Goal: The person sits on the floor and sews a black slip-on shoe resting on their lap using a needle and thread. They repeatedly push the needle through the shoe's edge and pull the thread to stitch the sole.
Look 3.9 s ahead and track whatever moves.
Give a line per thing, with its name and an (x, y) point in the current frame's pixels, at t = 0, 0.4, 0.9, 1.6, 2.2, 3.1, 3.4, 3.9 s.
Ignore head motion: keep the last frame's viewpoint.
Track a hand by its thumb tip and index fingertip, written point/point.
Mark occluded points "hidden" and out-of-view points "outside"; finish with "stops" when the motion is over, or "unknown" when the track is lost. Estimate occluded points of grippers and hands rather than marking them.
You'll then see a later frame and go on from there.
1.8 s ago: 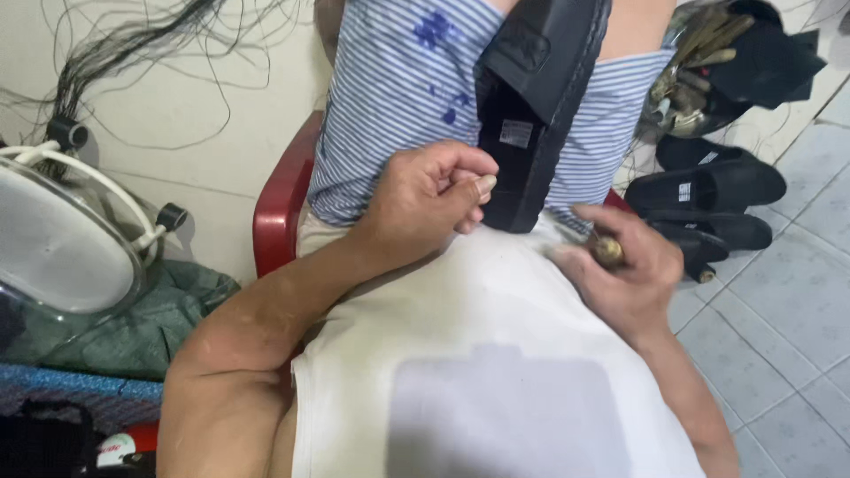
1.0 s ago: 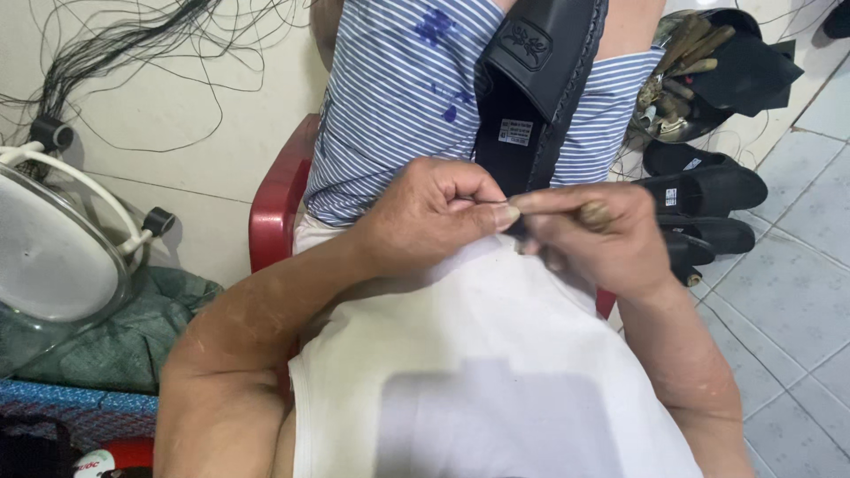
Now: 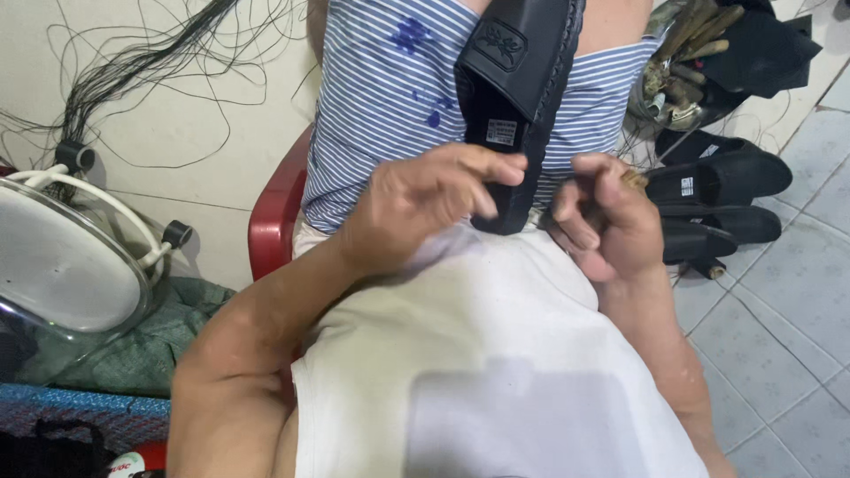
wooden-handled sewing awl: (634, 178) (634, 180) (562, 210) (567, 214) (535, 195) (620, 264) (591, 226) (648, 213)
black stitching thread: hidden hidden (474, 182) hidden hidden (553, 212) (539, 203) (560, 195)
left hand: (474, 197)/(496, 211) (509, 177)/(515, 196) (181, 92)/(172, 92) (520, 224)/(513, 156) (492, 205)/(481, 185) (501, 175)/(506, 153) (494, 177)/(502, 173) (487, 203)/(484, 209)
right hand: (604, 179)/(573, 168) (579, 179)/(581, 197) (561, 215)/(563, 196) (602, 205)/(562, 198) (532, 194)/(539, 188) (594, 262)/(599, 240) (530, 218)/(543, 216) (584, 244)/(570, 221)

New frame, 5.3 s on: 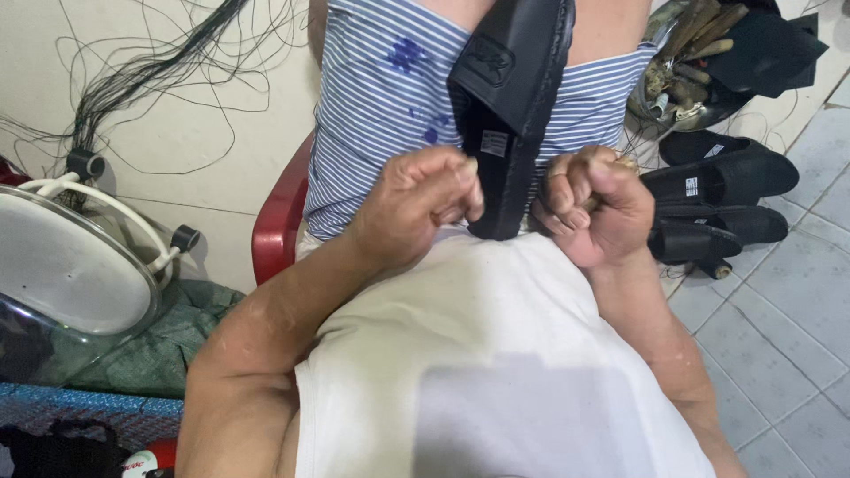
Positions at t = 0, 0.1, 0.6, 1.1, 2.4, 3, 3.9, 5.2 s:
black slip-on sandal: (509, 109) (509, 109) (509, 109) (511, 115) (496, 104) (510, 90) (513, 99) (513, 99)
wooden-handled sewing awl: (624, 165) (621, 173) (590, 238) (542, 205) (533, 195) (623, 264) (626, 192) (610, 168)
black stitching thread: hidden hidden (398, 173) hidden (475, 158) (551, 214) (471, 192) hidden
left hand: (468, 177)/(475, 200) (476, 180)/(486, 198) (274, 128)/(281, 150) (506, 232)/(500, 167) (461, 159)/(480, 152) (497, 177)/(503, 158) (484, 192)/(486, 204) (449, 146)/(472, 166)
right hand: (593, 173)/(588, 203) (581, 175)/(577, 210) (570, 228)/(574, 201) (562, 218)/(549, 206) (549, 201)/(539, 196) (594, 256)/(593, 246) (572, 224)/(548, 204) (602, 168)/(569, 161)

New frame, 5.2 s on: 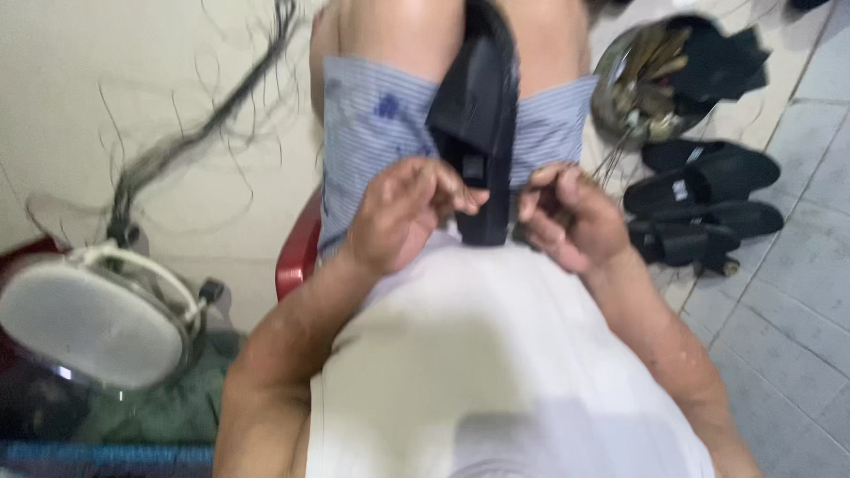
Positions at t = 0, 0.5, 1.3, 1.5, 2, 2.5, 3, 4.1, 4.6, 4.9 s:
black slip-on sandal: (481, 126) (481, 126) (483, 140) (484, 139) (484, 141) (468, 142) (479, 136) stops
wooden-handled sewing awl: (574, 179) (589, 207) (518, 206) (519, 204) (509, 202) (509, 202) (506, 201) (606, 197) (650, 109) (773, 105)
black stitching thread: hidden (516, 207) hidden hidden hidden (465, 202) (472, 201) (538, 201) (525, 164) (523, 170)
left hand: (430, 176)/(452, 190) (496, 215)/(503, 206) (491, 226)/(483, 177) (495, 226)/(486, 178) (494, 223)/(486, 176) (465, 217)/(463, 216) (469, 206)/(474, 196) (472, 205)/(475, 215) (454, 195)/(447, 218) (310, 168)/(312, 168)
right hand: (568, 180)/(538, 178) (534, 212)/(544, 226) (535, 226)/(521, 206) (542, 219)/(525, 207) (547, 207)/(520, 203) (517, 203)/(519, 202) (512, 207)/(514, 207) (563, 229)/(544, 219) (600, 100)/(592, 111) (738, 105)/(742, 101)

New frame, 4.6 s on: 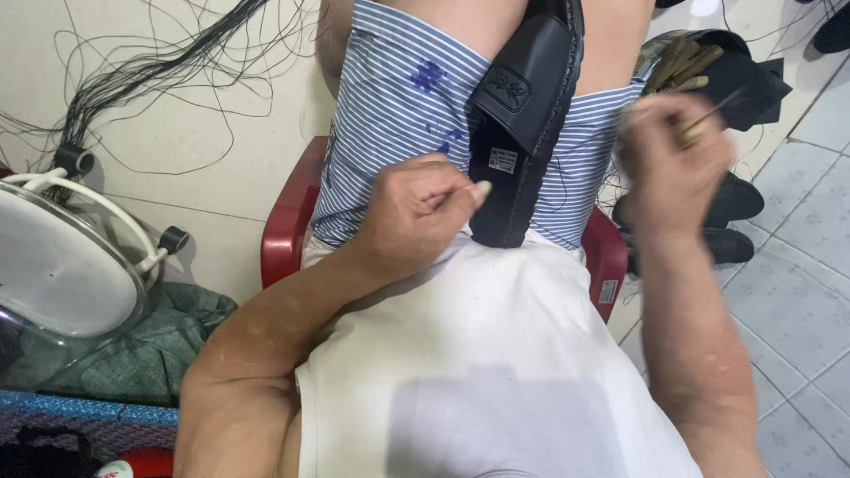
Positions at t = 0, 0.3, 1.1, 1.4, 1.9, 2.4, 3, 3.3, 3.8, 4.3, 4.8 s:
wooden-handled sewing awl: (693, 130) (789, 144) (620, 203) (603, 222) (549, 203) (547, 193) (541, 192) (539, 191) (609, 255) (622, 242) (559, 209)
black stitching thread: (558, 166) (555, 172) (546, 190) hidden hidden hidden (496, 180) (500, 172) (554, 209) (552, 209) (499, 193)
left hand: (483, 188)/(470, 212) (320, 128)/(322, 128) (522, 193)/(534, 194) (341, 132)/(337, 159) (507, 223)/(507, 162) (521, 223)/(520, 165) (483, 188)/(494, 197) (487, 171)/(497, 158) (502, 170)/(505, 147) (507, 177)/(511, 184) (509, 197)/(503, 218)
right hand: (642, 109)/(634, 120) (756, 137)/(761, 133) (574, 197)/(579, 215) (577, 216)/(578, 195) (565, 221)/(554, 206) (588, 212)/(560, 202) (554, 195)/(551, 191) (550, 199)/(549, 195) (580, 262)/(592, 238) (575, 240)/(567, 243) (517, 205)/(512, 186)

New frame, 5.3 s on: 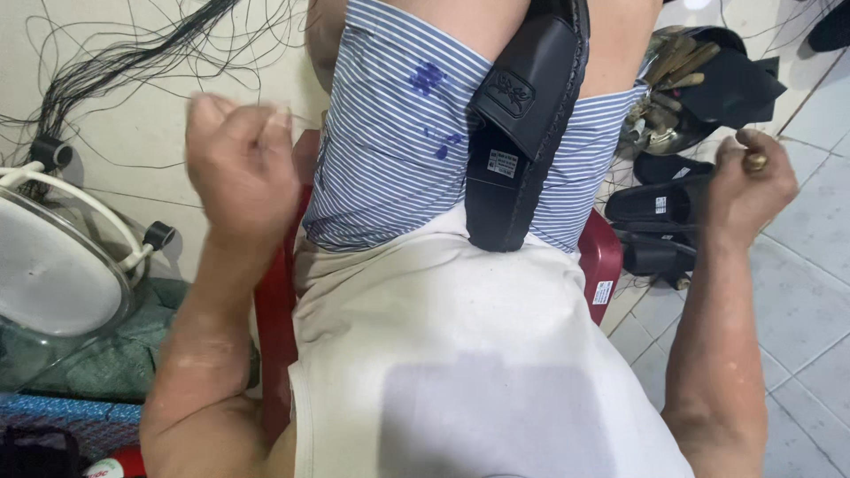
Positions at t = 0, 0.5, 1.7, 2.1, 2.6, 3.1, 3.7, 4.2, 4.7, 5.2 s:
wooden-handled sewing awl: (754, 162) (593, 210) (552, 197) (554, 188) (540, 188) (543, 185) (598, 255) (611, 217) (560, 202) (786, 146)
black stitching thread: hidden hidden hidden hidden (494, 173) (503, 167) (548, 219) (540, 206) (500, 189) (519, 189)
left hand: (305, 121)/(257, 117) (480, 177)/(499, 197) (508, 222)/(496, 165) (523, 228)/(523, 161) (505, 200)/(496, 181) (495, 168)/(501, 158) (496, 169)/(496, 138) (501, 183)/(501, 191) (510, 201)/(508, 212) (314, 110)/(312, 117)
right hand: (731, 146)/(736, 137) (599, 179)/(576, 187) (572, 212)/(558, 200) (598, 227)/(569, 199) (555, 192)/(552, 192) (553, 194)/(552, 190) (563, 254)/(582, 225) (565, 227)/(564, 227) (507, 207)/(506, 190) (747, 132)/(754, 126)

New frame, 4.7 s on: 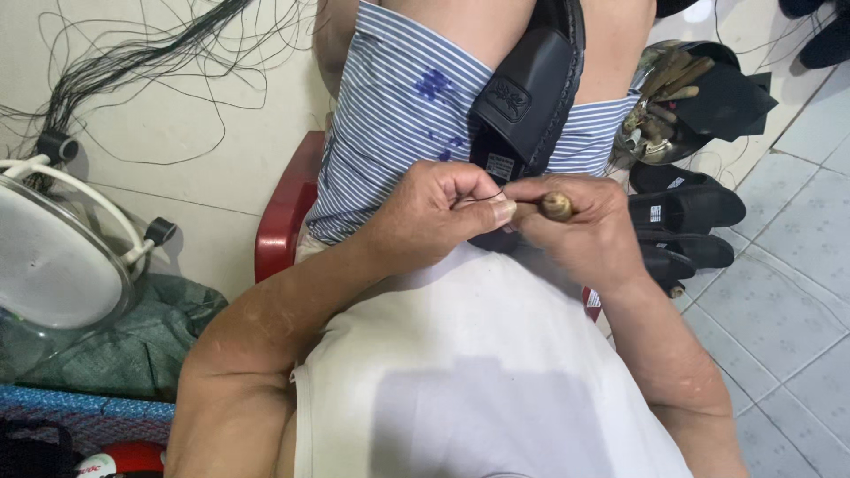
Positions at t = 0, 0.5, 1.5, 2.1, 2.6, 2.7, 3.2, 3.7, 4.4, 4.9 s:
wooden-handled sewing awl: (556, 206) (773, 160) (625, 205) (555, 193) (552, 185) (547, 178) (544, 182) (546, 182) (591, 216) (632, 187)
black stitching thread: (499, 191) (518, 192) (556, 194) hidden hidden hidden hidden (510, 172) (547, 190) (487, 185)
left hand: (509, 203)/(507, 213) (324, 111)/(321, 117) (538, 190)/(549, 189) (423, 172)/(405, 135) (519, 218)/(525, 155) (519, 216)/(523, 156) (501, 196)/(498, 198) (504, 176)/(505, 174) (504, 179)/(513, 178) (497, 189)/(497, 198)
right hand: (506, 209)/(505, 193) (737, 145)/(743, 140) (570, 200)/(579, 218) (570, 212)/(564, 198) (588, 198)/(567, 195) (570, 187)/(555, 182) (554, 191)/(551, 185) (551, 190)/(553, 181) (533, 206)/(545, 207) (576, 212)/(565, 192)

